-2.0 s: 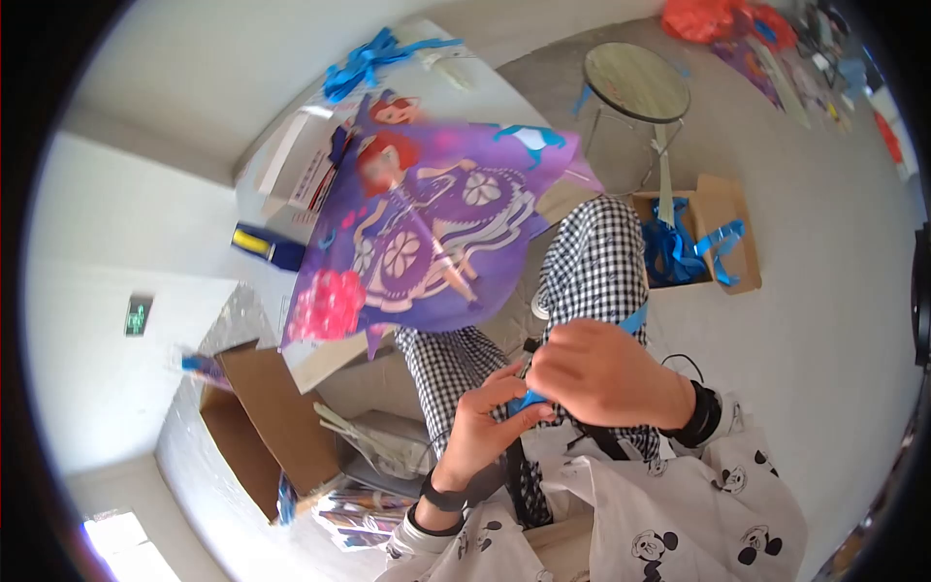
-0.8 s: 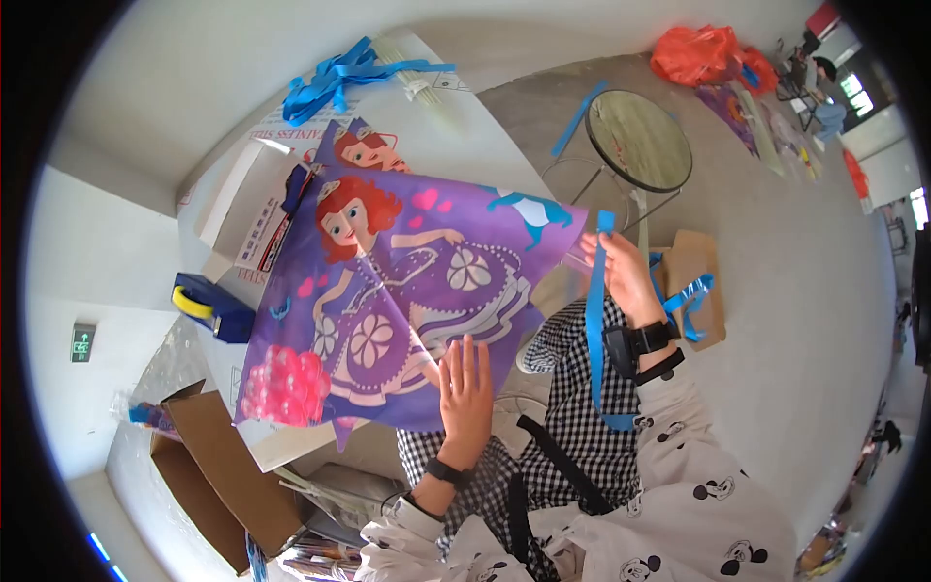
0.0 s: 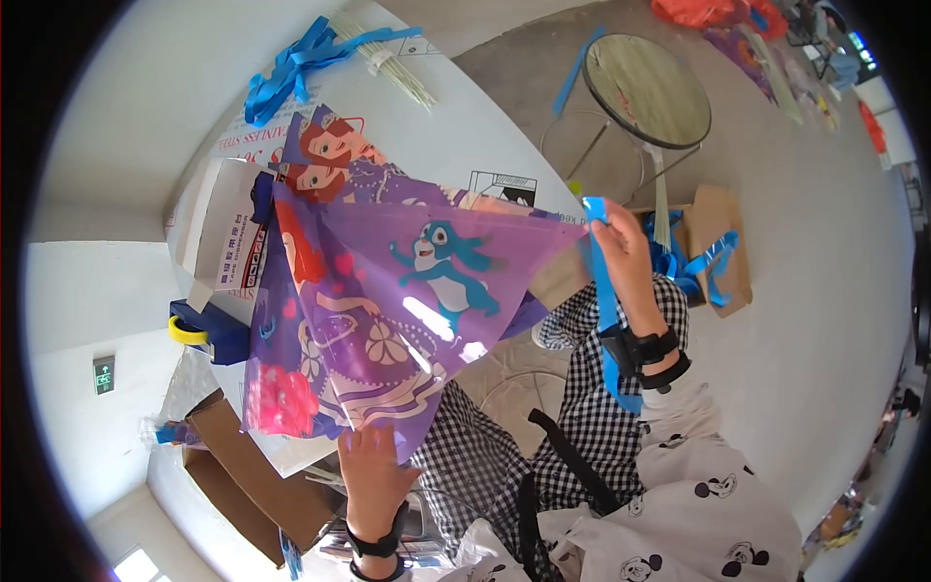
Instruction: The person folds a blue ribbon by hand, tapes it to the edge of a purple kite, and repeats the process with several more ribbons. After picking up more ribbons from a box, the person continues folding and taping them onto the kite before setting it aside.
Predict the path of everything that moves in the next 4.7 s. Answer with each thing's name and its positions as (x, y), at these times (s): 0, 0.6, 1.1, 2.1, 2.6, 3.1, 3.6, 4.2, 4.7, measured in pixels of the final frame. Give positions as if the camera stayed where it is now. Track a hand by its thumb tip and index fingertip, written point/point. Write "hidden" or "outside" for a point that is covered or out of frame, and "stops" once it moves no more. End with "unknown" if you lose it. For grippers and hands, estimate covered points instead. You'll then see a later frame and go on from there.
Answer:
blue ribbon: (605, 306) (607, 324) (604, 311) (588, 324) (588, 327) (588, 333) (588, 333) (589, 335) (595, 368)
left hand: (410, 456)/(395, 420) (521, 319)/(520, 275) (542, 306)/(542, 263) (523, 312)/(526, 279) (523, 316)/(538, 275) (524, 313)/(537, 274) (522, 316)/(538, 275) (522, 317)/(539, 277) (517, 313)/(518, 278)
right hand: (597, 220)/(592, 214) (563, 268)/(567, 262) (581, 250)/(577, 243) (552, 279)/(548, 274) (556, 283)/(551, 273) stops

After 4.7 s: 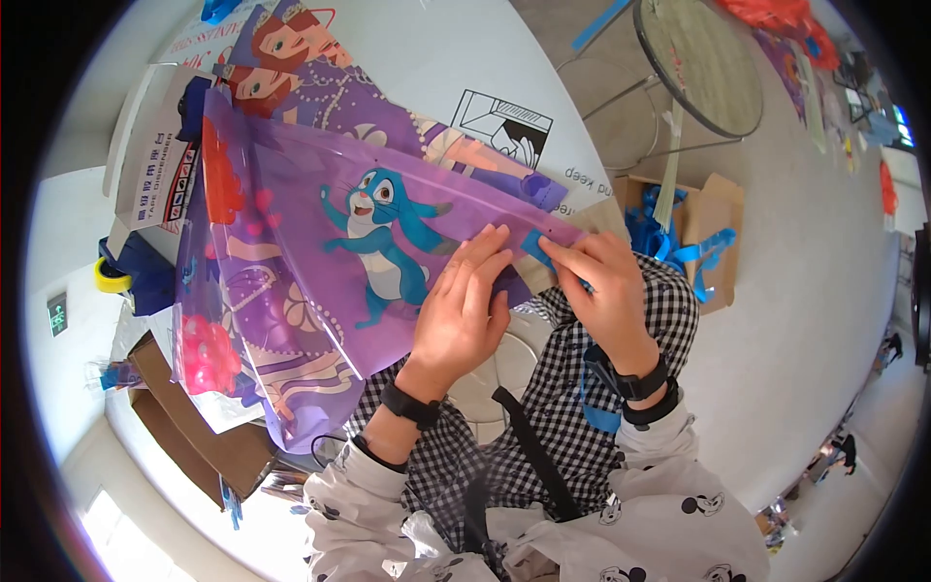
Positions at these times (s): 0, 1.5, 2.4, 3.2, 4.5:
purple princess kite: (308, 255) (284, 273) (291, 271) (310, 233) (323, 241)
blue ribbon: (586, 386) (606, 426) (603, 427) (600, 421) (585, 379)
left hand: (496, 292)/(507, 249) (124, 321)/(129, 318) (131, 304)/(139, 310) (339, 314)/(324, 295) (522, 229)/(537, 202)

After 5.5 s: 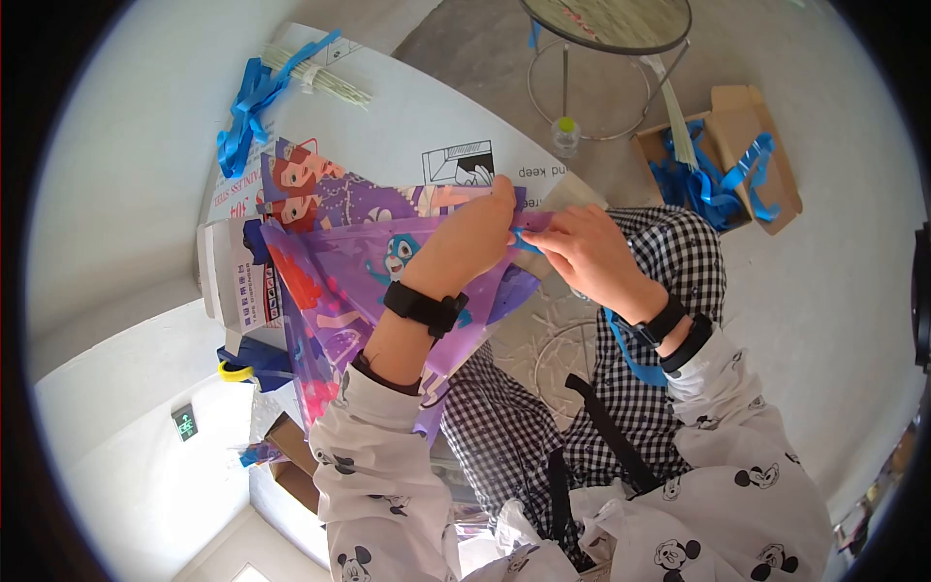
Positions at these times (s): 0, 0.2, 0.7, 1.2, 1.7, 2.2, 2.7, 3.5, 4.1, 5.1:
purple princess kite: (367, 294) (364, 297) (366, 297) (377, 298) (354, 297) (350, 296) (333, 297) (339, 311) (373, 310) (373, 310)
blue ribbon: (620, 338) (619, 339) (617, 337) (618, 333) (632, 282) (555, 285) stops
blue ribbon: hidden hidden hidden hidden hidden hidden hidden hidden (792, 207) (474, 559)
left hand: (509, 237)/(506, 207) (511, 232)/(504, 206) (495, 227)/(464, 200) (496, 237)/(464, 227) (479, 214)/(468, 224) (472, 219)/(465, 225) (461, 226)/(455, 225) (456, 234)/(454, 231) (522, 303)/(499, 277) (465, 557)/(499, 547)
right hand: (546, 249)/(532, 240) (546, 250)/(532, 241) (546, 249)/(532, 240) (549, 256)/(530, 237) (679, 323)/(673, 245) (676, 233)/(673, 217) (680, 237)/(681, 226) (655, 181)/(652, 170) (814, 269)/(820, 245) (494, 571)/outside

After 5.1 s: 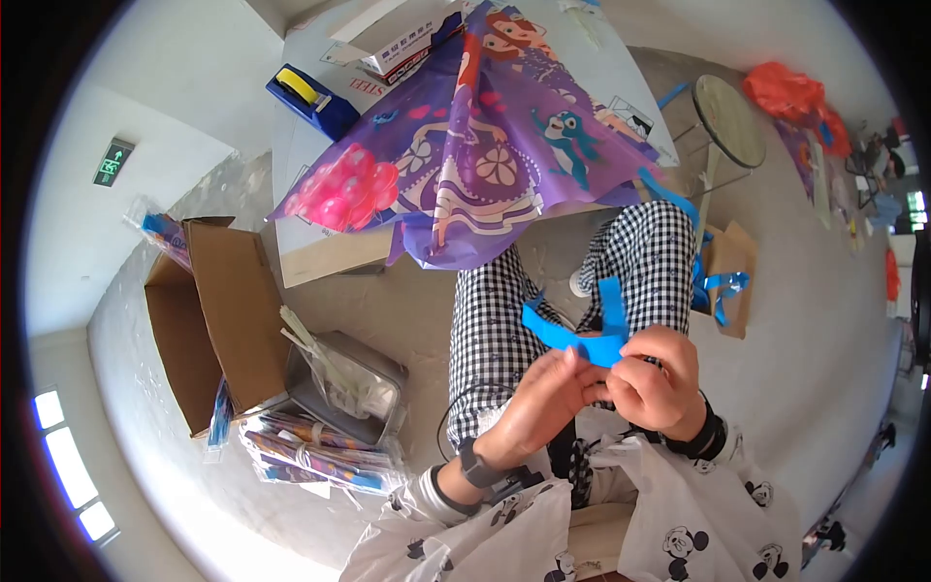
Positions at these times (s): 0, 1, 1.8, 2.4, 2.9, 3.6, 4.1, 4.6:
blue ribbon: (585, 345) (551, 338) (604, 384) (590, 377) (590, 364) (565, 360) (533, 340) (514, 313)
left hand: (564, 348)/(605, 345) (529, 345)/(524, 311) (589, 388)/(585, 370) (593, 388)/(592, 368) (587, 382)/(586, 374) (554, 369)/(563, 336) (424, 367)/(424, 348) (359, 312)/(357, 296)
right hand: (611, 363)/(620, 365) (551, 392)/(565, 315) (615, 353)/(562, 341) (610, 379)/(603, 349) (616, 367)/(627, 361) (577, 393)/(589, 393) (511, 248)/(512, 211) (525, 224)/(532, 180)

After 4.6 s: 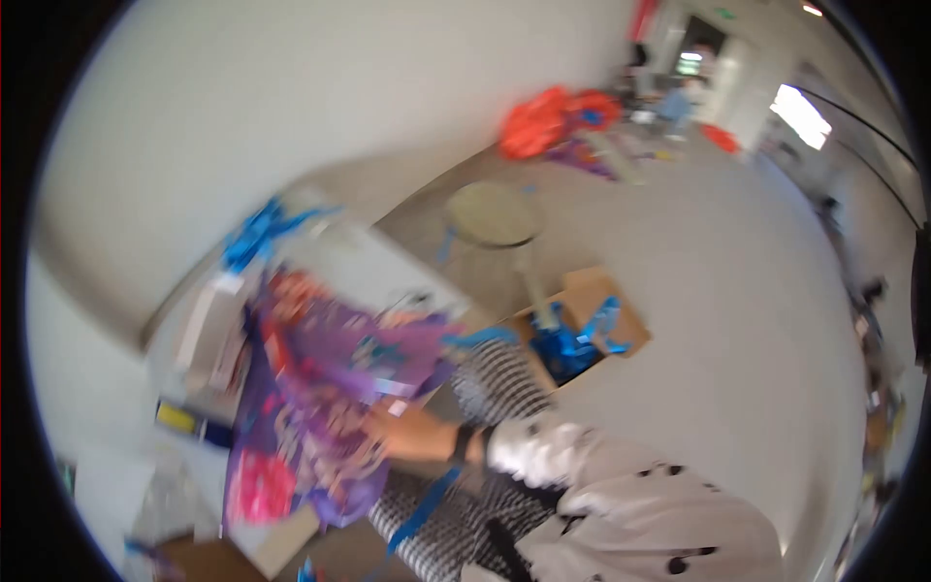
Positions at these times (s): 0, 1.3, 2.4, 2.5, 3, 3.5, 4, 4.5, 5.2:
purple princess kite: (327, 407) (311, 395) (315, 413) (316, 413) (312, 412) (314, 414) (316, 411) stops
blue ribbon: (419, 517) (355, 535) (337, 555) (336, 556) (332, 563) stops
left hand: (320, 575)/(313, 565) (300, 530)/(294, 524) (298, 544)/(300, 539) (300, 544)/(299, 541) (303, 553)/(291, 543) stops
right hand: (386, 450)/(366, 418) (369, 440)/(362, 441) (290, 529)/(282, 515) (292, 529)/(283, 515) (290, 529)/(283, 515) (286, 526)/(283, 514) (286, 525)/(284, 514) (277, 522)/(284, 512) (286, 527)/(283, 514)

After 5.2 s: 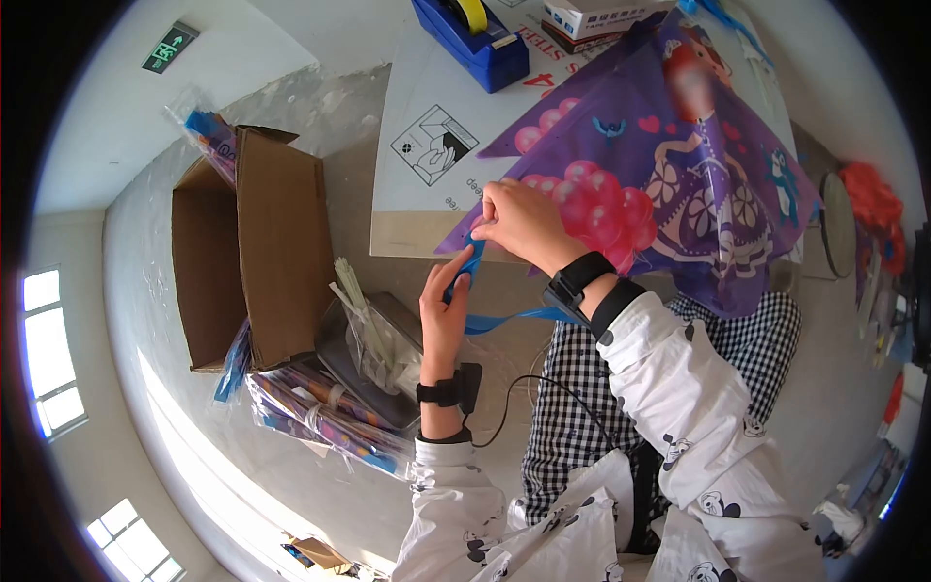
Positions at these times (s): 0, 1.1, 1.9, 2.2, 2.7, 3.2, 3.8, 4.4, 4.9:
blue ribbon: (489, 322) (486, 320) (477, 316) (465, 320) (475, 320) (476, 319) (485, 324) (483, 322) (479, 320)
left hand: (467, 279)/(467, 249) (462, 277)/(466, 247) (451, 278)/(459, 251) (436, 285)/(443, 255) (452, 280)/(461, 249) (452, 282)/(460, 250) (461, 284)/(464, 252) (457, 283)/(464, 253) (453, 279)/(462, 249)

